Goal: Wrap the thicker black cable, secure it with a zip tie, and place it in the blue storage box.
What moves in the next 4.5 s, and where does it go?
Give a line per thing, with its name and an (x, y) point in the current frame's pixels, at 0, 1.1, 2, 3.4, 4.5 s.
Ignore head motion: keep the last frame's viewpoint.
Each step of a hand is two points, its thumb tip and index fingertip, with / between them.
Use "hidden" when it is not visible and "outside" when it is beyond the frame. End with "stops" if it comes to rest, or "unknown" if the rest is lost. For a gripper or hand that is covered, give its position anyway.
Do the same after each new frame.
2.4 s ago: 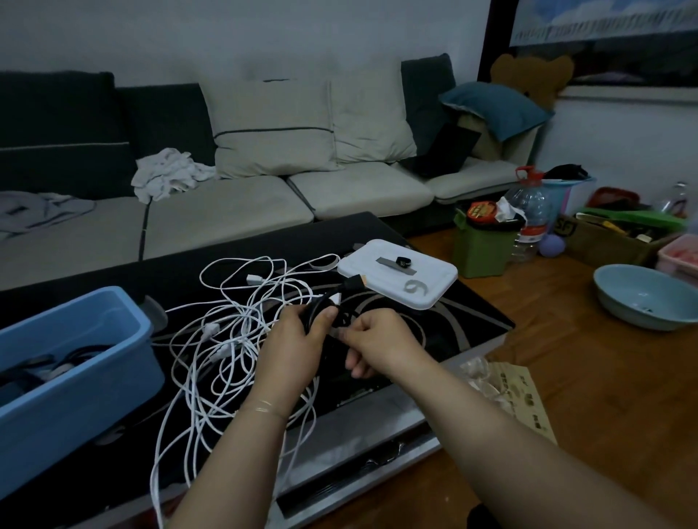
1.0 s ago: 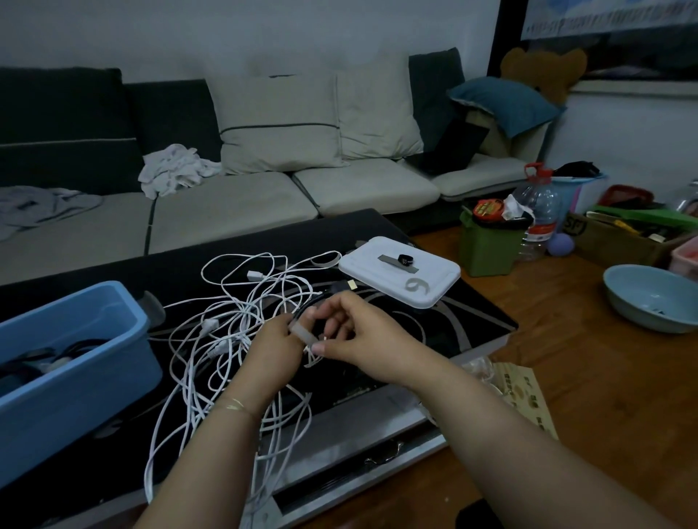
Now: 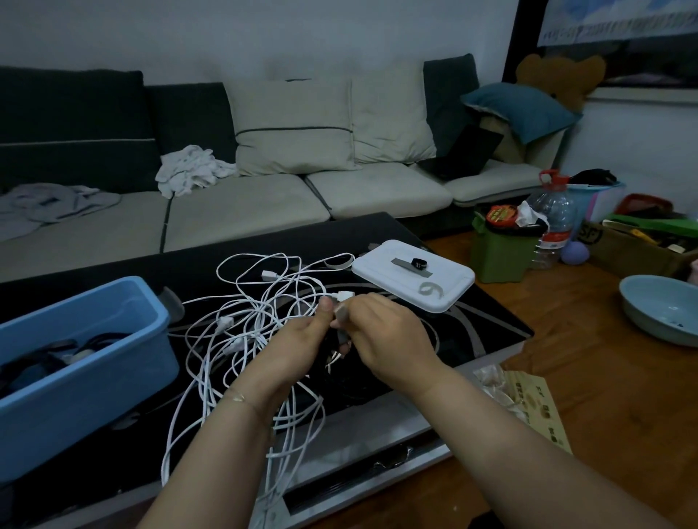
coiled thick black cable: (338, 354) (355, 363) (374, 368) (374, 362) (348, 359)
grey cable tie strap: (340, 319) (351, 325) (356, 319) (362, 343) hidden
left hand: (333, 289)/(349, 348) (336, 302)/(345, 328) (369, 339)/(360, 342) (373, 352)/(345, 275) (368, 370)/(345, 316)
right hand: (341, 314)/(336, 313) (345, 303)/(346, 308) (351, 325)/(355, 324) (346, 333)/(358, 326) (355, 364)/(330, 313)

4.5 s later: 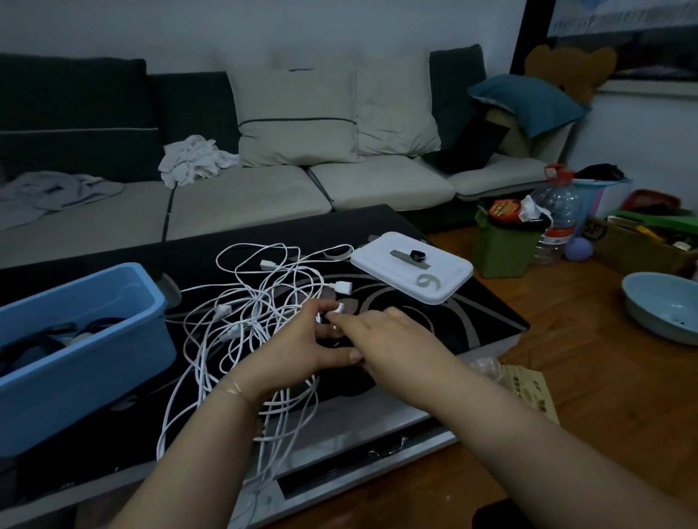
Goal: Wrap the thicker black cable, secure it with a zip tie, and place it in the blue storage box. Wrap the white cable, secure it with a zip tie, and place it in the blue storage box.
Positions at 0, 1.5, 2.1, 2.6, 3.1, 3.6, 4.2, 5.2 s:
coiled thick black cable: (340, 347) (125, 293) (64, 296) (86, 303) (52, 295) (66, 324) (92, 332) (100, 322)
grey cable tie strap: hidden (133, 291) (100, 280) (77, 272) (41, 289) hidden hidden (91, 327)
left hand: (359, 358)/(339, 305) (119, 299)/(118, 256) outside (24, 325)/(21, 314) (21, 335)/(25, 318) (19, 333)/(21, 317) (19, 332)/(34, 316) (164, 280)/(178, 273)
right hand: (347, 352)/(323, 301) (147, 283)/(140, 262) (66, 276)/(86, 279) (78, 266)/(74, 285) (35, 301)/(20, 248) (64, 328)/(55, 296) (76, 318)/(98, 318) (263, 291)/(277, 296)

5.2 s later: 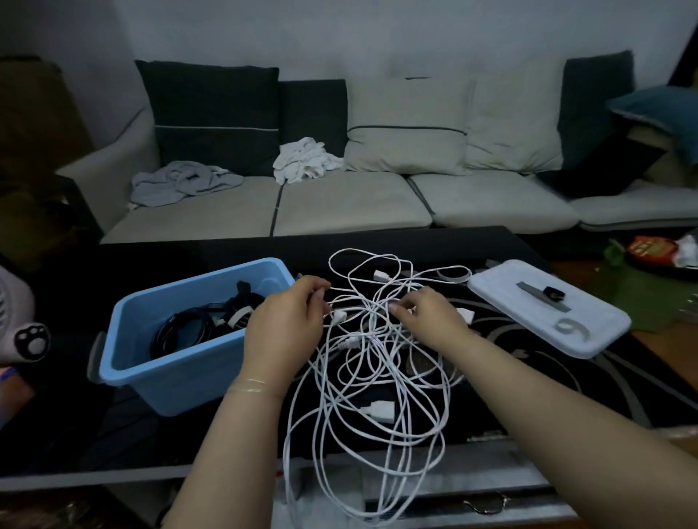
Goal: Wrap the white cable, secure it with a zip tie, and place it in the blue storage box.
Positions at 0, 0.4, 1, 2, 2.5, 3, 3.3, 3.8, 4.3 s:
white cable with large connector: (380, 387) (382, 407) (394, 383) (416, 388) (394, 371) (435, 398) (406, 374) (408, 363) (455, 370)
left hand: (317, 286)/(327, 280) (345, 347)/(330, 349) (353, 376)/(326, 355) (375, 326)/(384, 333) (363, 291)/(381, 306) (423, 302)/(463, 319) (353, 274)/(399, 275) (398, 298)/(416, 299) (441, 337)/(449, 381)
right hand: (388, 307)/(397, 314) (359, 427)/(366, 386) (397, 351)/(396, 369) (444, 335)/(430, 347) (500, 315)/(513, 293) (450, 314)/(440, 336) (413, 371)/(398, 357) (405, 388)/(422, 390) (442, 353)/(497, 372)

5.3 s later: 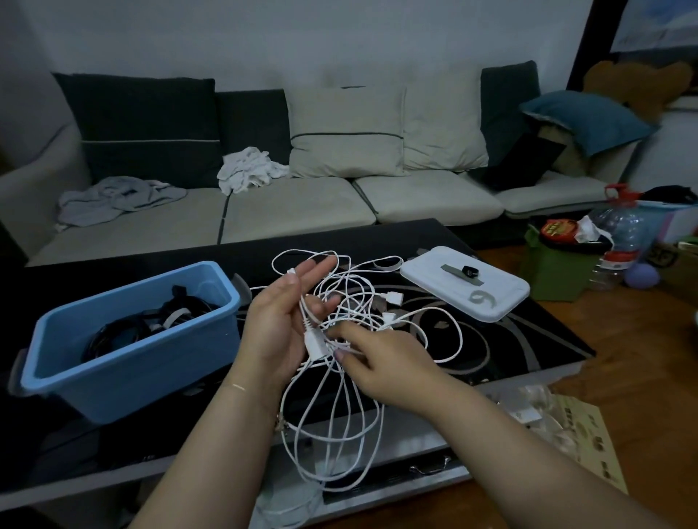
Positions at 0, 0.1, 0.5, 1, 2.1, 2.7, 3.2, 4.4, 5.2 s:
white cable with large connector: (314, 333) (313, 332) (343, 328) (365, 332) (321, 332) (348, 340) (342, 333) (312, 325) (357, 326)
left hand: (302, 271)/(324, 265) (303, 271)/(328, 282) (341, 302)/(354, 301) (370, 322)/(374, 347) (308, 276)/(323, 269) (352, 309)/(359, 341) (330, 278)/(366, 301) (297, 267)/(325, 262) (369, 314)/(379, 336)
right hand: (334, 346)/(323, 328) (332, 352)/(314, 327) (339, 338)/(353, 330) (366, 312)/(398, 316) (328, 339)/(328, 328) (364, 325)/(358, 318) (374, 301)/(382, 311) (323, 334)/(330, 338) (361, 305)/(381, 300)

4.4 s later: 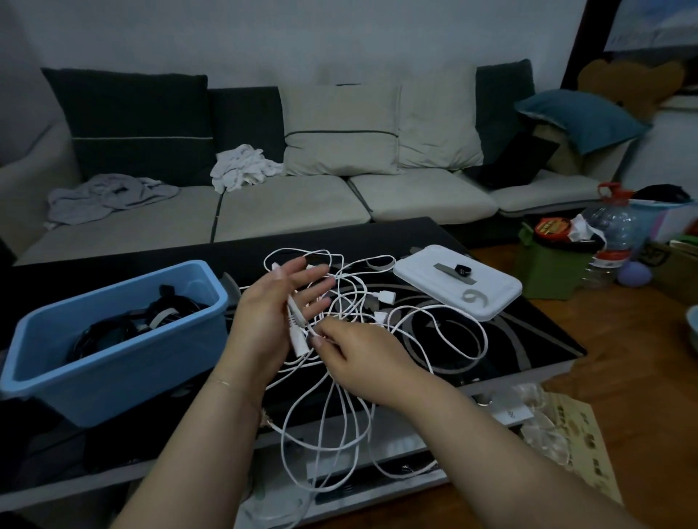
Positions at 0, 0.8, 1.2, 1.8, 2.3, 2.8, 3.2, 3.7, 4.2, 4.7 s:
white cable with large connector: (300, 325) (346, 326) (337, 326) (306, 328) (326, 306) (332, 327) (333, 316) (322, 333) (316, 325) (322, 321)
left hand: (284, 266)/(313, 261) (357, 314)/(368, 336) (340, 287)/(380, 305) (295, 271)/(320, 284) (353, 305)/(338, 316) (356, 343)/(339, 350) (347, 305)/(370, 322) (321, 286)/(347, 287) (312, 285)/(315, 268) (358, 339)/(326, 340)
right hand: (310, 335)/(318, 338) (349, 304)/(369, 300) (352, 292)/(351, 301) (326, 347)/(320, 334) (335, 333)/(340, 332) (338, 324)/(358, 318) (356, 305)/(360, 309) (341, 316)/(341, 319) (333, 350)/(323, 331) (358, 325)/(365, 319)

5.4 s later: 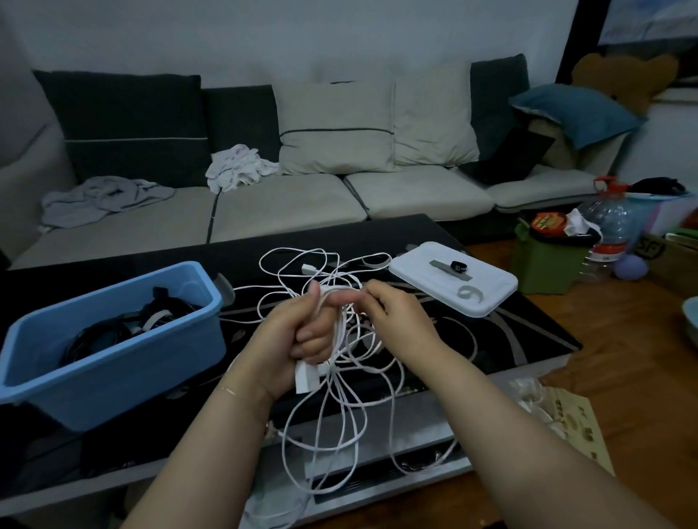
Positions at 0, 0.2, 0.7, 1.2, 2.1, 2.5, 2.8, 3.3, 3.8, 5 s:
white cable with large connector: (330, 322) (313, 317) (287, 319) (309, 294) (323, 328) (315, 328) (307, 326) (305, 325) (306, 303) (316, 302)
left hand: (321, 283)/(358, 298) (295, 272)/(336, 268) (292, 280)/(305, 263) (336, 303)/(324, 291) (336, 329)/(347, 351) (319, 289)/(349, 303) (295, 275)/(337, 276) (294, 276)/(316, 282) (322, 302)/(311, 316) (304, 290)/(290, 321)
right hand: (350, 290)/(357, 311) (346, 295)/(350, 317) (320, 329)/(310, 314) (326, 343)/(329, 340) (342, 309)/(354, 316) (348, 296)/(349, 300) (344, 325)/(316, 282) (321, 339)/(320, 327) (324, 333)/(322, 325) (421, 257)/(404, 277)

